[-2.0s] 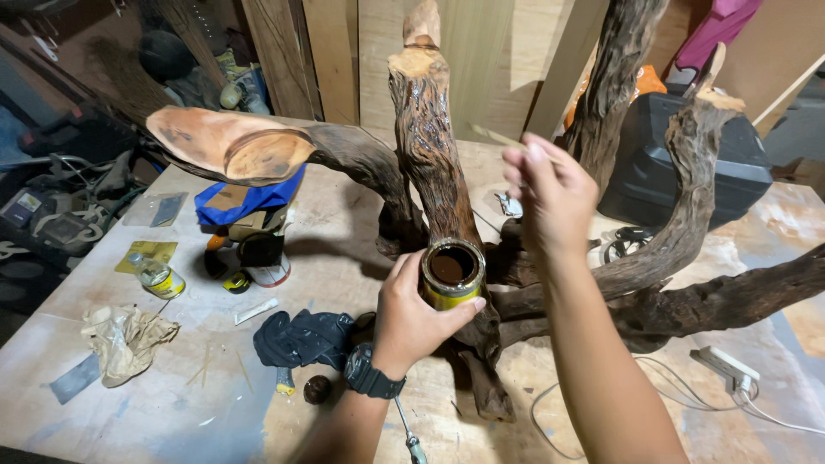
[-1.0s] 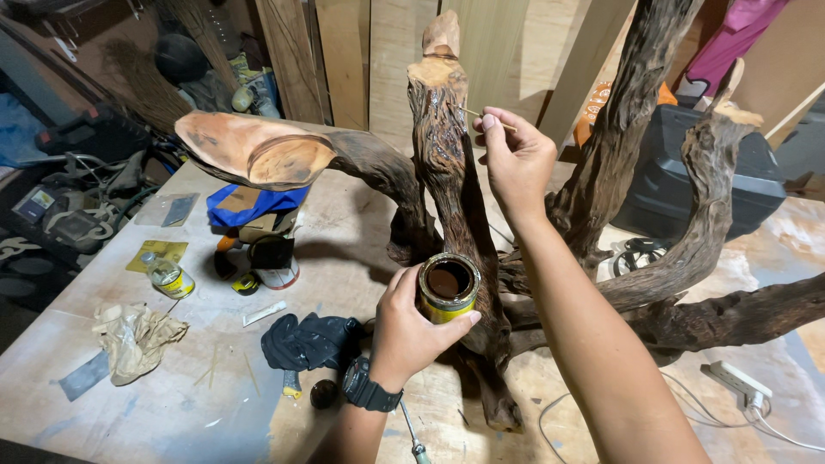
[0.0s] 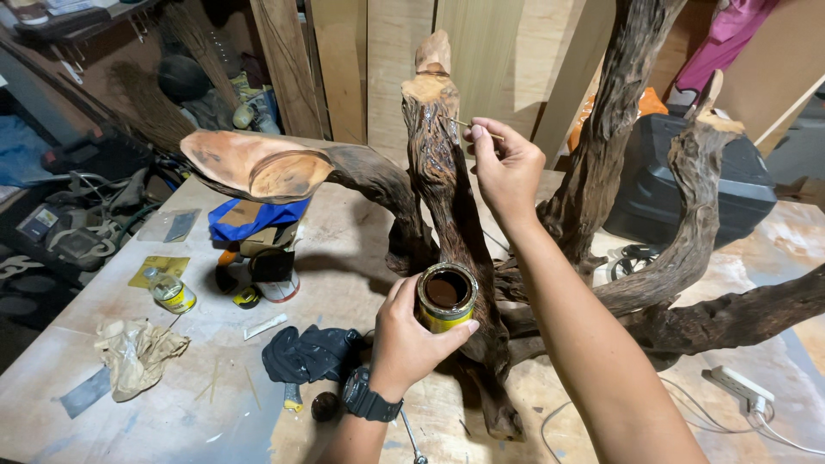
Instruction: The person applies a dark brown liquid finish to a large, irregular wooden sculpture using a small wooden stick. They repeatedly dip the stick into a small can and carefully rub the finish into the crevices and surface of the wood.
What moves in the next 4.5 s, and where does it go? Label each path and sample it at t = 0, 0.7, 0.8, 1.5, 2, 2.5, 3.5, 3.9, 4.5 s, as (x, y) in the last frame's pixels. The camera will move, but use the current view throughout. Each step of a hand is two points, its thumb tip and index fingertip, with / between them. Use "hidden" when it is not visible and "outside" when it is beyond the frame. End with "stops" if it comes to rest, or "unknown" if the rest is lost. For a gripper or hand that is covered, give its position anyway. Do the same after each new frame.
small yellow can of brown finish: (446, 298) (449, 297) (449, 297) (445, 298) (457, 319) (457, 319) (455, 303) (459, 264) (455, 263)
thin wooden stick: (474, 128) (478, 135) (479, 135) (505, 162) (505, 285) (487, 297) (504, 282) (528, 197) (482, 126)
left hand: (471, 322)/(436, 276) (474, 321)/(439, 275) (474, 322)/(439, 275) (470, 322)/(435, 275) (474, 342)/(442, 290) (469, 347)/(444, 289) (468, 333)/(441, 279) (484, 289)/(450, 241) (478, 286)/(447, 244)
right hand: (477, 129)/(472, 122) (478, 133)/(471, 131) (480, 132)/(472, 130) (494, 158)/(486, 155) (512, 284)/(506, 285) (490, 293)/(486, 295) (518, 280)/(508, 286) (540, 204)/(534, 190) (488, 132)/(483, 122)

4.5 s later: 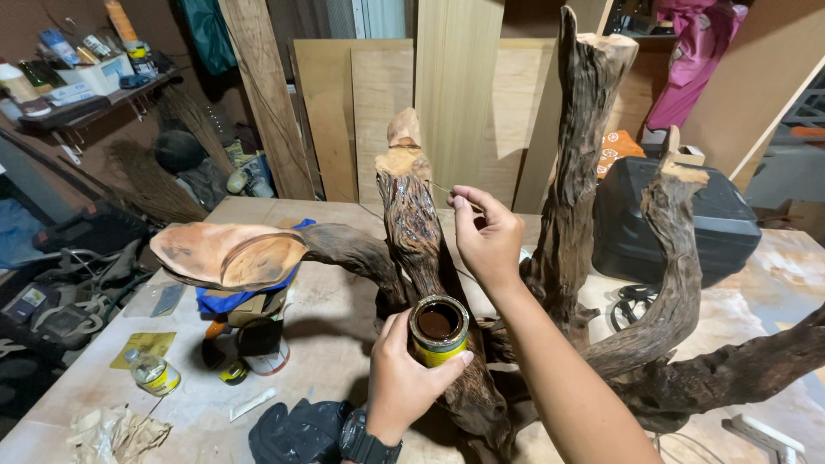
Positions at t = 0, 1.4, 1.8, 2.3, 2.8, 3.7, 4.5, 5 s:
small yellow can of brown finish: (438, 331) (440, 337) (441, 337) (439, 338) (439, 339) (440, 339) (441, 384) (450, 401)
thin wooden stick: (454, 195) (455, 188) (456, 193) (454, 189) (458, 192) (459, 197) (517, 352) (490, 391)
left hand: (464, 354)/(430, 312) (465, 361)/(431, 317) (465, 362)/(431, 319) (465, 363)/(431, 319) (465, 364)/(430, 319) (466, 365)/(431, 319) (467, 414)/(425, 360) (470, 431)/(432, 373)
right hand: (460, 200)/(454, 191) (460, 193)/(454, 185) (464, 195)/(457, 191) (462, 191)/(454, 187) (462, 190)/(454, 187) (459, 196)/(452, 190) (531, 357)/(521, 347) (505, 391)/(495, 388)

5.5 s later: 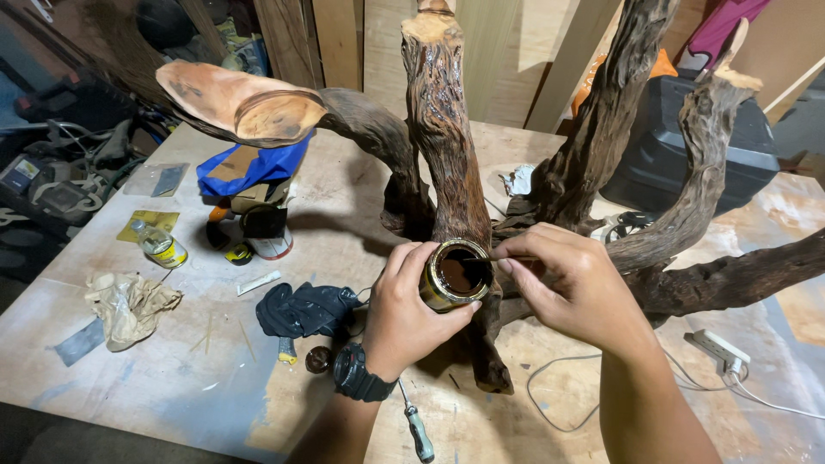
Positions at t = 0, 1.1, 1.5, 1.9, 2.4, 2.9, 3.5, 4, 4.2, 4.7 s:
small yellow can of brown finish: (456, 275) (441, 248) (442, 235) (444, 226) (436, 228) (430, 230) stops
thin wooden stick: (495, 260) (509, 236) (518, 223) (517, 193) (478, 145) (463, 138) (465, 140) (462, 138) (459, 137) (466, 143)
left hand: (471, 301)/(442, 248) (454, 279)/(425, 226) (456, 265)/(428, 213) (460, 254)/(428, 205) (454, 257)/(421, 207) (451, 260)/(416, 211) stops
right hand: (502, 261)/(497, 259) (523, 240)/(511, 236) (520, 230)/(512, 217) (532, 200)/(526, 187) (484, 145)/(478, 136) (472, 143)/(465, 136) (479, 145)/(471, 141) (476, 147)/(468, 143) (468, 143)/(460, 140) (479, 152)/(471, 150)

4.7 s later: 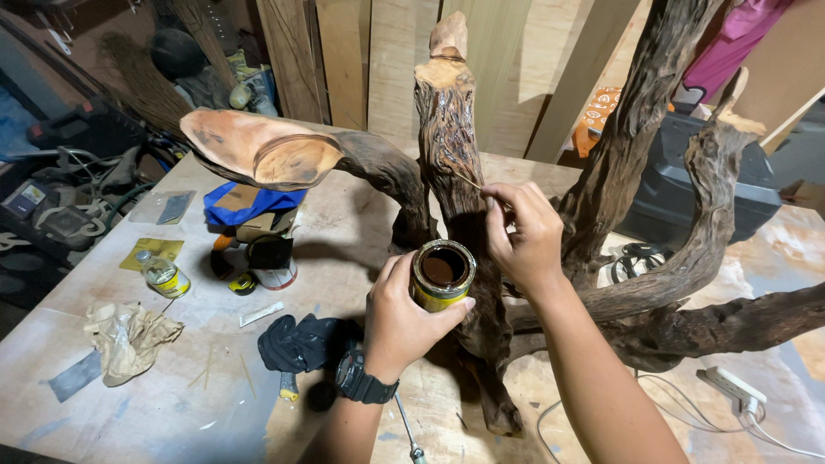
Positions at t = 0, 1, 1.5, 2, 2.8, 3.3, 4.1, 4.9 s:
thin wooden stick: (477, 186) (475, 174) (469, 147) (463, 159) (470, 177) (469, 173) (469, 178) (473, 189)
right hand: (490, 195)/(483, 193) (489, 177)/(483, 177) (474, 155)/(473, 150) (475, 171)/(464, 164) (480, 183)/(472, 179) (482, 183)/(474, 179) (478, 188)/(469, 183) (485, 198)/(475, 192)

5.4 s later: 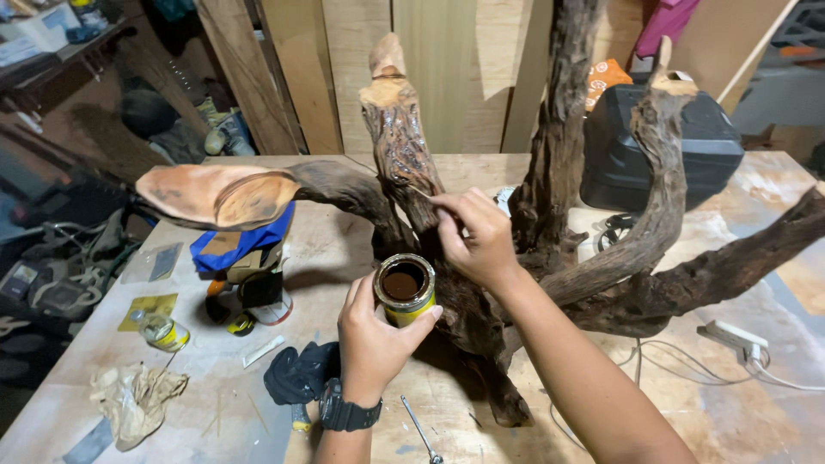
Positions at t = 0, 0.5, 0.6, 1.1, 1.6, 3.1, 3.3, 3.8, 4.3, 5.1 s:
small yellow can of brown finish: (405, 289) (408, 289) (408, 290) (407, 290) (407, 289) (408, 294) (402, 307) (381, 418) (372, 461) (367, 457)
thin wooden stick: (428, 197) (432, 193) (437, 194) (436, 187) (440, 188) (441, 195) (449, 209) (433, 334) (438, 424) (443, 435)
left hand: (434, 309)/(393, 273) (437, 310)/(397, 278) (436, 310)/(397, 278) (435, 309)/(397, 279) (436, 308)/(397, 276) (436, 315)/(396, 279) (429, 326)/(386, 291) (394, 439)/(372, 399) outside/(361, 442) outside
right hand: (444, 209)/(432, 202) (450, 205)/(437, 199) (455, 206)/(444, 200) (453, 198)/(443, 195) (460, 198)/(446, 191) (465, 214)/(446, 205) (470, 217)/(451, 209) (458, 339)/(446, 342) (455, 436)/(448, 423) (452, 454)/(444, 443)

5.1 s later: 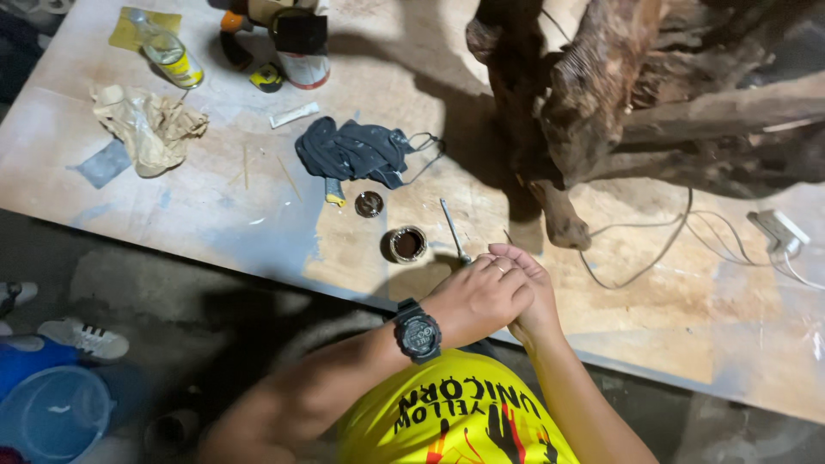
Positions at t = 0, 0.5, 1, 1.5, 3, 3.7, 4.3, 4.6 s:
small yellow can of brown finish: (407, 245) (407, 245) (407, 245) (407, 245) (407, 245) (410, 247) (433, 246) (493, 246)
thin wooden stick: (509, 241) (519, 309) (502, 321) (437, 260) (446, 252) (449, 266) (507, 274) (573, 276)
left hand: (518, 287)/(520, 288) (545, 353)/(555, 349) (492, 383)/(496, 369) (399, 301)/(390, 301) (384, 278)/(385, 228) (409, 275)/(415, 226) (436, 274)/(434, 225) (490, 283)/(487, 224)
right hand: (505, 260)/(496, 249) (542, 319)/(529, 312) (512, 336)/(505, 322) (439, 278)/(439, 262) (456, 271)/(457, 257) (459, 287)/(459, 274) (517, 298)/(513, 280) (582, 299)/(578, 286)

